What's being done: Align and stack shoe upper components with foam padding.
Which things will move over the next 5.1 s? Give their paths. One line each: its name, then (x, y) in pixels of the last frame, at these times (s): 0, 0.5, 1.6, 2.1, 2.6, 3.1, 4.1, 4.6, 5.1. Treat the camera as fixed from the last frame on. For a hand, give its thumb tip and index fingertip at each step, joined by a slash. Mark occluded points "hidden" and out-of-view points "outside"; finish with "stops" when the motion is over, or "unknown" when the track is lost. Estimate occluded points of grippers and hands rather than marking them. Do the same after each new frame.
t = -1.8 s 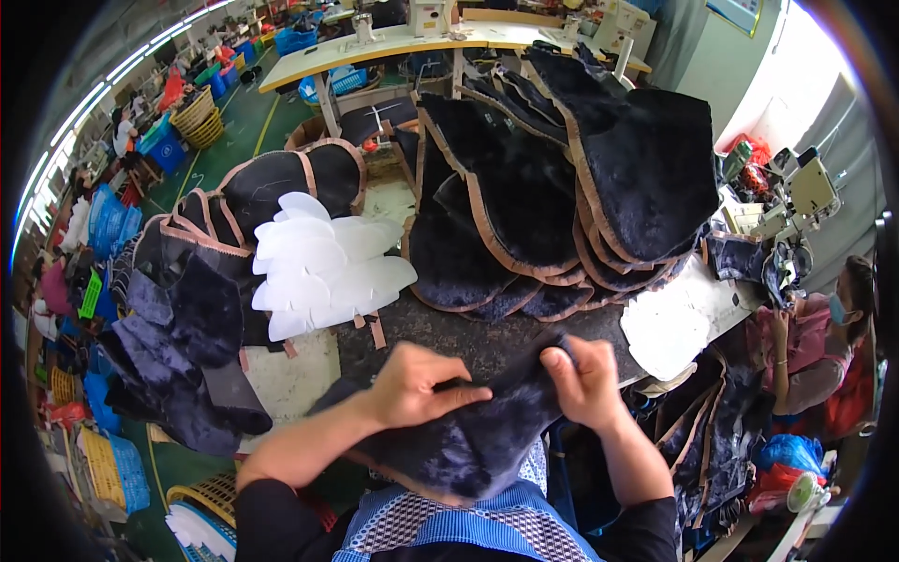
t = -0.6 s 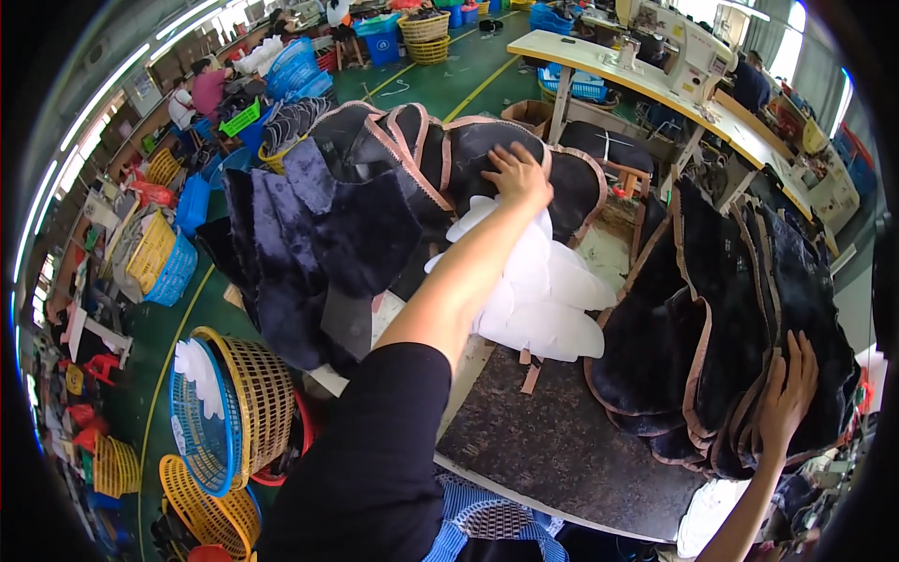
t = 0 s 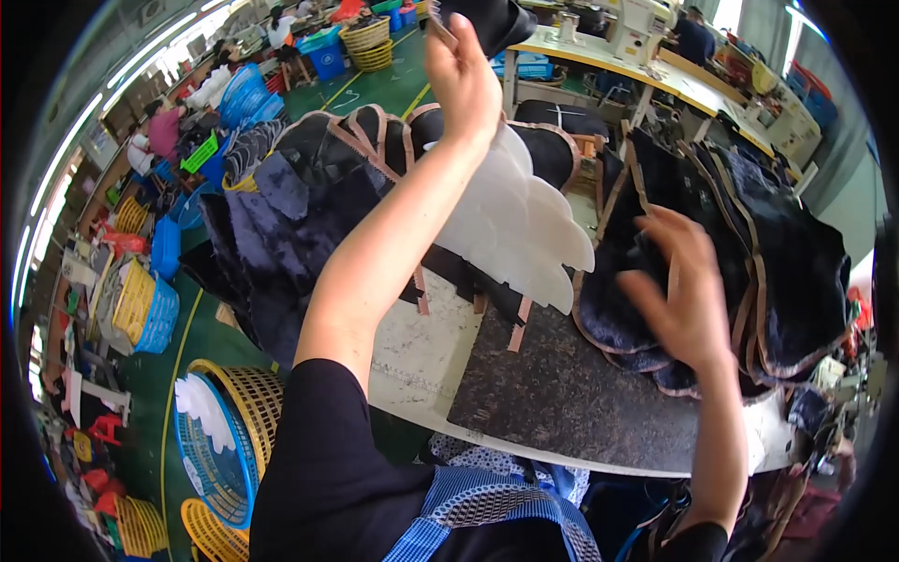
black leather shoe upper with tan trim: (485, 28) (699, 203) (623, 426) (668, 424) (651, 417) (663, 418) (658, 430) (652, 424) (599, 420)
white toe padding piece: hidden hidden hidden hidden (726, 449) (800, 447) (658, 462) (660, 459) (664, 456)
pile of white padding pieces: (517, 225) (487, 321) (449, 319) stops
left hand: (445, 11)/(459, 25) (662, 235)/(711, 213) (544, 466)/(582, 443) (648, 488)/(682, 470) (659, 486)/(696, 460) (675, 486)/(704, 459) (626, 464)/(607, 456) (627, 464)/(616, 450) (509, 469)/(532, 462)
right hand: (646, 273)/(660, 220) (741, 283)/(665, 249) (618, 456)/(627, 437) (723, 468)/(727, 466) (709, 465)/(713, 464) (799, 477)/(799, 471) (654, 475)/(645, 481) (642, 478)/(632, 479) (622, 445)/(624, 437)

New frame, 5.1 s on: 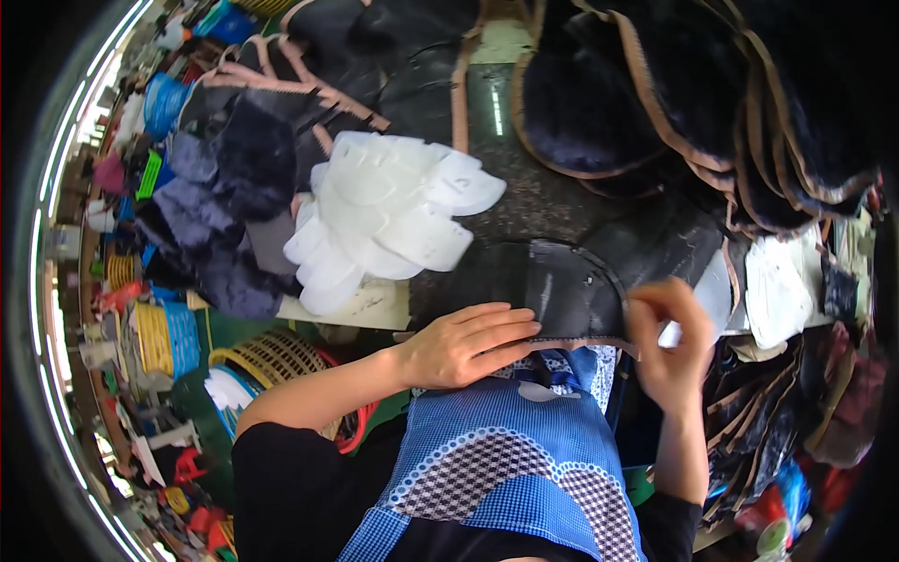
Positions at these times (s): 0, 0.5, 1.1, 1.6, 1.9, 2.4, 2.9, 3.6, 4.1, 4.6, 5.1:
black leather shoe upper with tan trim: (583, 281) (404, 320) (404, 320) (404, 320) (404, 320) (404, 320) (520, 315) (516, 310) (582, 313) (551, 288) (486, 313)
white notched heel padding piece: hidden (380, 174) (384, 159) (366, 0) (451, 261) (536, 306) (536, 311) (550, 268) (540, 289) (545, 308) (551, 328)
left hand: (509, 358)/(533, 345) (385, 277)/(366, 260) (438, 247)/(408, 217) (401, 212)/(398, 167) (426, 283)/(454, 277) (503, 284)/(493, 298) (497, 293)/(469, 283) (544, 284)/(545, 246) (537, 315)/(545, 286) (531, 275)/(545, 257) (517, 311)/(526, 282)
right hand: (641, 309)/(641, 297) (467, 211)/(455, 194) (389, 137)/(400, 131) (419, 6)/outside (503, 304)/(537, 200) (591, 288)/(601, 307) (604, 290)/(620, 290) (576, 297)/(571, 257) (563, 322)/(564, 284) (593, 274)/(571, 257) (577, 349)/(569, 297)

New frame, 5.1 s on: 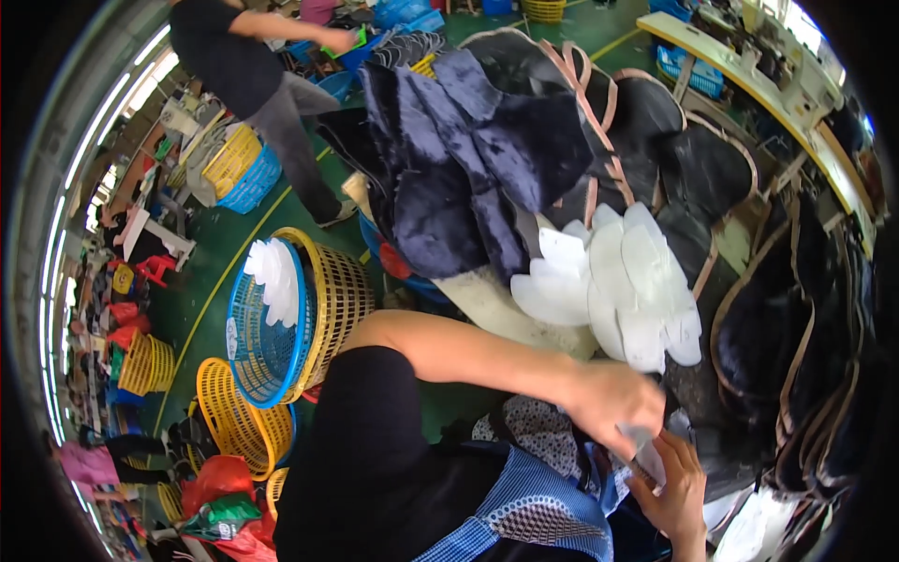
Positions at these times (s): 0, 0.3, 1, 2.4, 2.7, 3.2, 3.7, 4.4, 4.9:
black leather shoe upper with tan trim: (667, 429) (672, 426) (694, 459) (694, 459) (694, 459) (694, 459) (694, 459) (727, 463) (708, 451)
white notched heel padding piece: (646, 457) (646, 428) stops
navy fur lining piece: (520, 140) (517, 135) (501, 162) (542, 320) (705, 488) (664, 463) (618, 471) (635, 477) (629, 468)
left hand: (630, 431)/(651, 416) (514, 119)/(527, 82) (486, 129)/(487, 125) (524, 316)/(553, 273) (594, 422)/(646, 402) (660, 438)/(672, 415) (639, 432)/(644, 412) (635, 440)/(645, 427) (671, 421)/(673, 407)
right hand: (639, 480)/(661, 443) (680, 458)/(688, 438) (574, 140)/(616, 101) (579, 389)/(542, 319) (790, 438)/(796, 421) (726, 515)/(726, 509) (677, 520)/(679, 520) (747, 456)/(766, 447) (680, 523)/(689, 527)

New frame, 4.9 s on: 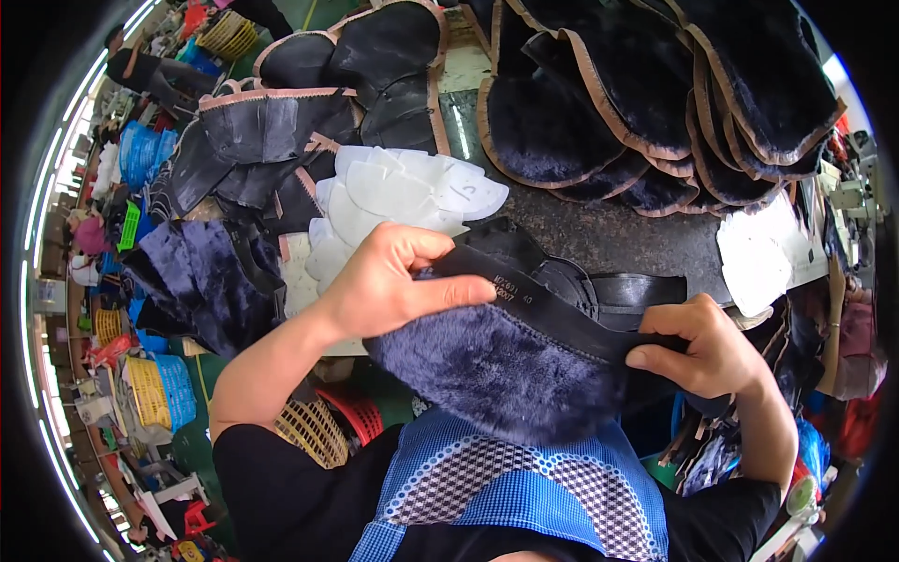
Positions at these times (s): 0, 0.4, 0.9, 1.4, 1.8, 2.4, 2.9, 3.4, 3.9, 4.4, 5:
black leather shoe upper with tan trim: (569, 281) (569, 281) (591, 263) (644, 229) (644, 229) (644, 229) (540, 288) (567, 314) (584, 316) (607, 313) (616, 318)
navy fur lining piece: (520, 358) (548, 405) (556, 371) (517, 378) (525, 301) (525, 296) (511, 303) (531, 334) (545, 321) (579, 319) (595, 319)
left hand: (488, 299)/(483, 283) (512, 345)/(468, 335) (487, 343)/(496, 326) (471, 312)/(440, 319) (477, 261)/(444, 272) (476, 257)/(455, 274) (479, 278)/(461, 277) (503, 305)/(499, 255) (488, 297)/(496, 283) (521, 318)/(537, 291) (536, 309)/(572, 266)
right hand: (631, 364)/(652, 356) (628, 414)/(641, 415) (661, 216)/(660, 186) (586, 339)/(605, 329) (554, 262)/(565, 258) (555, 259)/(566, 254) (524, 269)/(520, 253) (530, 296)/(527, 273) (581, 281)/(589, 266) (595, 261)/(613, 248) (625, 254)/(641, 251)

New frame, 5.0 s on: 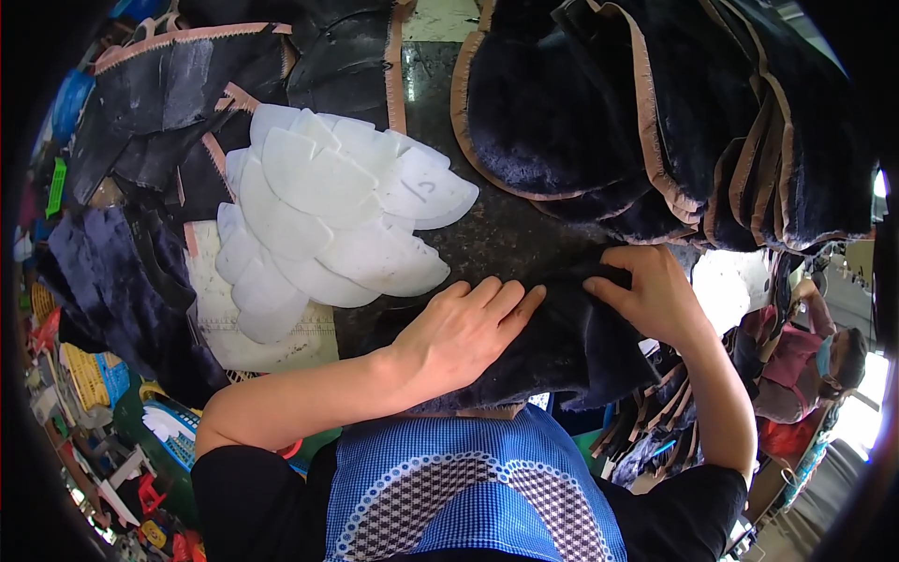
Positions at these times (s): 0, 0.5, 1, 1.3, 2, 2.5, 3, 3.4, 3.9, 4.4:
black leather shoe upper with tan trim: (569, 330) (568, 329) (572, 328) (573, 342) (561, 352) (565, 374) (560, 361) (557, 341) (522, 352) (665, 175)
navy fur lining piece: (555, 351) (556, 348) (547, 356) (550, 370) (546, 394) (554, 406) (559, 392) (561, 377) (557, 313) hidden
left hand: (489, 331)/(537, 289) (486, 327)/(544, 279) (577, 302)/(582, 261) (595, 333)/(603, 316) (633, 352)/(629, 332) (625, 377)/(614, 358) (656, 333)/(631, 323) (639, 314)/(616, 302) (551, 260)/(548, 252) (649, 269)/(657, 202)
right hand: (599, 282)/(615, 278) (587, 276)/(608, 273) (619, 297)/(632, 284) (645, 321)/(662, 313) (654, 347)/(669, 342) (654, 364)/(648, 346) (660, 354)/(665, 308) (676, 306)/(671, 306) (554, 422)/(581, 408) (715, 308)/(710, 265)

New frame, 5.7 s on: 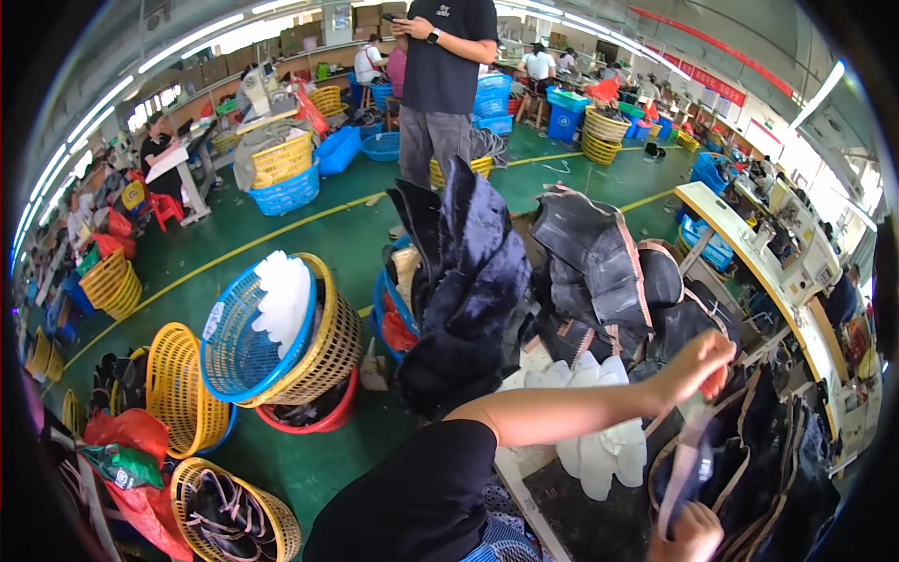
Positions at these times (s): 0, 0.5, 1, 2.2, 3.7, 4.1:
black leather shoe upper with tan trim: (681, 471) (606, 533) (601, 529) (605, 526) (601, 527) (607, 538)
navy fur lining piece: (695, 471) (618, 524) (622, 521) (617, 525) (614, 523) (607, 530)
left hand: (734, 351)/(730, 364) (567, 524)/(618, 515) (596, 515)/(624, 527) (532, 559)/outside (638, 531)/(639, 518) (605, 556)/(638, 545)
right hand: (657, 519)/(668, 528) outside/(595, 557) outside outside (615, 548)/(622, 560) (619, 554)/(627, 561)

